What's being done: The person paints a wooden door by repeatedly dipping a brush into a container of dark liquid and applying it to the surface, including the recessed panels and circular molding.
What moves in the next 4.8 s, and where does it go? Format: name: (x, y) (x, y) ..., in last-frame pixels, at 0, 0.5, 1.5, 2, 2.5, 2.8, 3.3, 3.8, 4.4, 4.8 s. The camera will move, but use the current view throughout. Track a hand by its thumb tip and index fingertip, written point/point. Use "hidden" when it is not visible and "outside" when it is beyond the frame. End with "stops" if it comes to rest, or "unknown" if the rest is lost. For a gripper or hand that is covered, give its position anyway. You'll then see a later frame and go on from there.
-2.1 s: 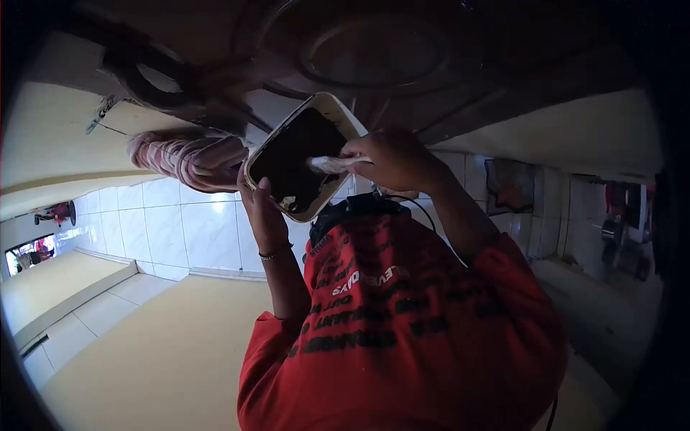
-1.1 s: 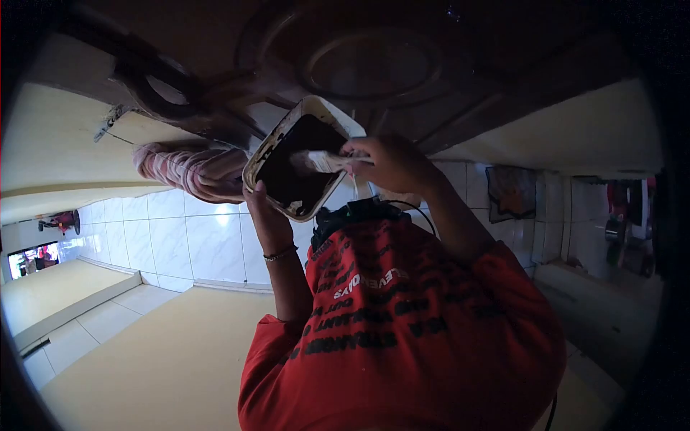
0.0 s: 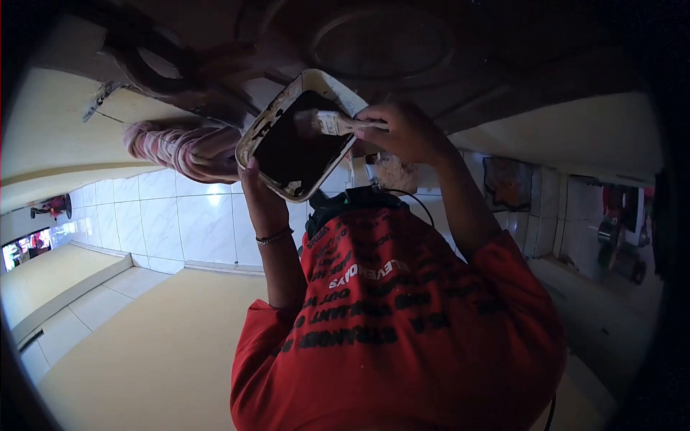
white plastic paint container: (298, 135) (296, 133) (301, 134) (308, 134) (297, 141) (297, 145) (296, 143) (296, 143) (294, 151) (302, 147)
wooden-handled paintbrush: (336, 124) (339, 124) (334, 73) (380, 47) (338, 63) (328, 76) (343, 54) (373, 46) (336, 90) (352, 94)
right hand: (358, 133)/(359, 118) (360, 138)/(363, 126) (346, 86)/(353, 73) (384, 67)/(382, 62) (342, 86)/(353, 72) (330, 97)/(331, 105) (351, 61)/(343, 76) (384, 55)/(363, 72) (343, 102)/(346, 110) (359, 104)/(364, 111)

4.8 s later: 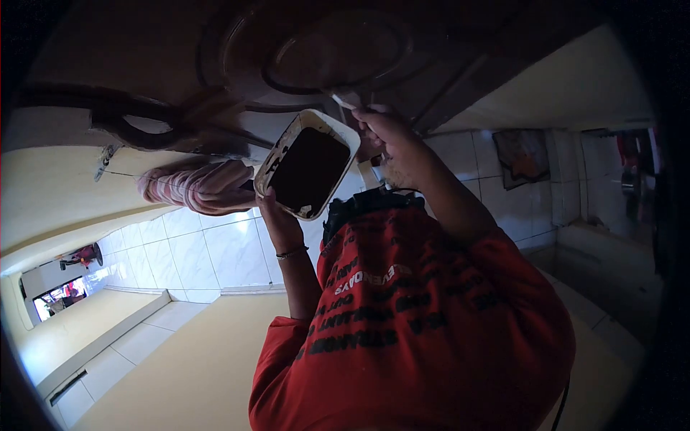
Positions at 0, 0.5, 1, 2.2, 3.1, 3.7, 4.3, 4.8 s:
white plastic paint container: (307, 165) (306, 168) (291, 171) (296, 171) (303, 168) (305, 165) (299, 170) (304, 164)
wooden-handled paintbrush: (344, 102) (365, 99) (319, 97) (365, 99) (295, 94) (364, 102) (315, 99) (348, 60)
left hand: (270, 190)/(269, 171) (267, 196)/(266, 177) (259, 199)/(257, 183) (266, 192)/(264, 179) (268, 194)/(265, 178) (268, 192)/(268, 175) (265, 197)/(263, 178) (266, 192)/(266, 172)
right hand: (353, 111)/(359, 117) (358, 113)/(367, 118) (322, 111)/(328, 113) (366, 113)/(371, 116) (307, 102)/(311, 113) (363, 113)/(368, 117) (323, 111)/(326, 117) (370, 68)/(343, 84)

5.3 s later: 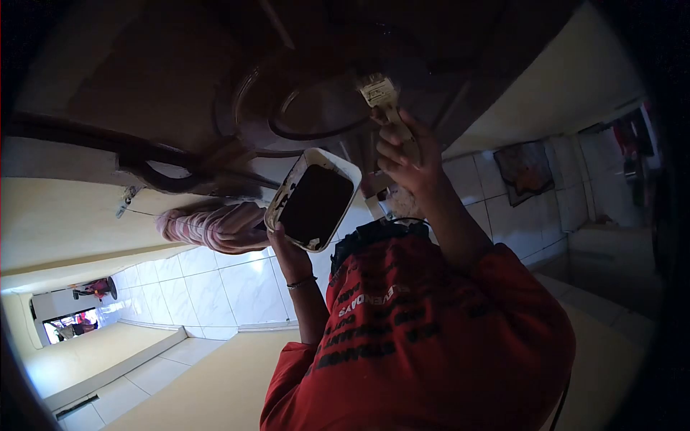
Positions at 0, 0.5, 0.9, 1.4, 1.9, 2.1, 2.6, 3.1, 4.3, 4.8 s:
wooden-handled paintbrush: (382, 97) (306, 130) (347, 104) (394, 110) (342, 108) (363, 98) (399, 118) (350, 146) (346, 105) (378, 98)
left hand: (277, 225)/(278, 207) (274, 233)/(273, 215) (275, 228)/(276, 211) (279, 221)/(280, 204) (279, 216)/(281, 200) (278, 215)/(281, 199) (273, 219)/(281, 201) (268, 236)/(274, 215) (269, 230)/(278, 209) (272, 225)/(282, 204)
right hand: (403, 108)/(375, 114) (312, 144)/(307, 161) (366, 109)/(344, 126) (410, 114)/(393, 123) (347, 126)/(358, 111) (364, 118)/(373, 110) (395, 131)/(393, 139) (362, 146)/(351, 157) (346, 135)/(356, 128) (383, 124)/(392, 104)

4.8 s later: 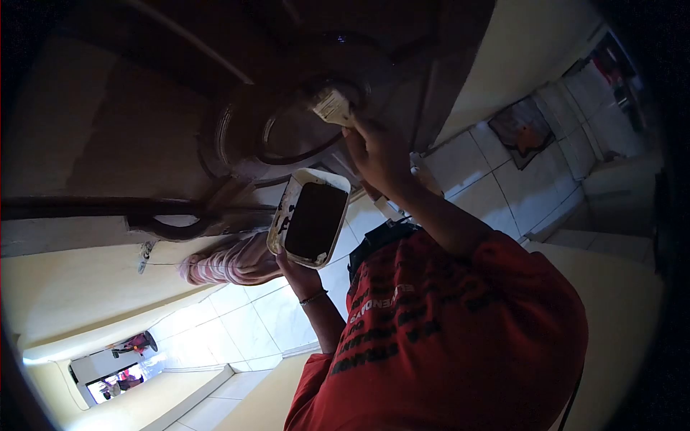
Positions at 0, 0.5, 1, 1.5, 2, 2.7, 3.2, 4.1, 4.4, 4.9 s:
white plastic paint container: (309, 218) (312, 216) (288, 243) (287, 247) (307, 226) hidden hidden (302, 248) (309, 229) (308, 226)
wooden-handled paintbrush: (334, 109) (363, 126) (323, 161) (270, 151) (355, 88) (390, 106) (367, 139) (284, 138) (304, 104) (355, 108)
left hand: (278, 248)/(285, 227) (280, 245)/(287, 226) (264, 286)/(266, 262) (265, 291)/(264, 267) (278, 270)/(278, 246) unknown
right hand: (345, 131)/(349, 110) (365, 142)/(370, 144) (326, 166)/(320, 177) (285, 152)/(274, 163) (379, 106)/(359, 117) (400, 121)/(382, 122) (372, 143)/(362, 152) (291, 148)/(279, 164) (322, 111)/(306, 127) (375, 115)/(354, 122)

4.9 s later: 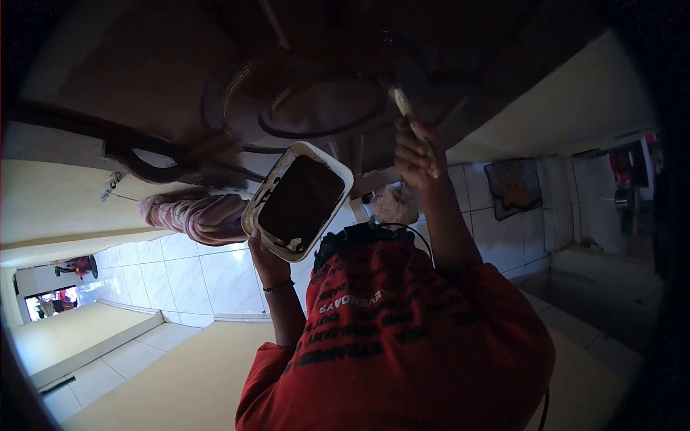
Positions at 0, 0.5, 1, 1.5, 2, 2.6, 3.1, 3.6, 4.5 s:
wooden-handled paintbrush: (403, 106) (403, 130) (421, 100) (311, 111) (346, 135) (412, 111) (401, 153) (388, 132) (305, 117)
right hand: (418, 122)/(397, 119) (420, 144)/(406, 154) (433, 105)/(420, 103) (305, 138)/(313, 110) (354, 152)/(345, 144) (421, 131)/(417, 123) (409, 161)/(398, 162) (402, 135)/(395, 138) (312, 144)/(313, 112)

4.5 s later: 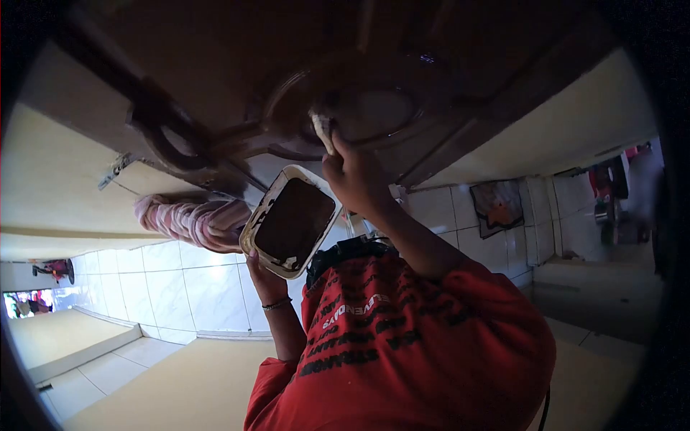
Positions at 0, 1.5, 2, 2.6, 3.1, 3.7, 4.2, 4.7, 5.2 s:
white plastic paint container: (290, 222) (301, 217) (296, 221) (301, 217) (299, 217) (303, 215) (307, 213) (318, 215) (315, 215)
wooden-handled paintbrush: (322, 129) (355, 167) (329, 133) (358, 161) (370, 133) (368, 133) (366, 179) (363, 166) (385, 122)
left hand: (249, 250)/(258, 230) (263, 243)/(262, 223) (259, 250)/(259, 230) (261, 244)/(263, 224) (260, 246)/(260, 226) (262, 242)/(263, 222) (268, 230)/(269, 214) (281, 227)/(279, 210) (276, 233)/(273, 214)
right hand: (327, 155)/(328, 126) (362, 177)/(366, 163) (340, 145)/(345, 131) (368, 170)/(372, 166) (376, 148)/(375, 149) (377, 149)/(376, 145) (390, 200)/(372, 180) (371, 187)/(371, 168) (382, 143)/(386, 130)

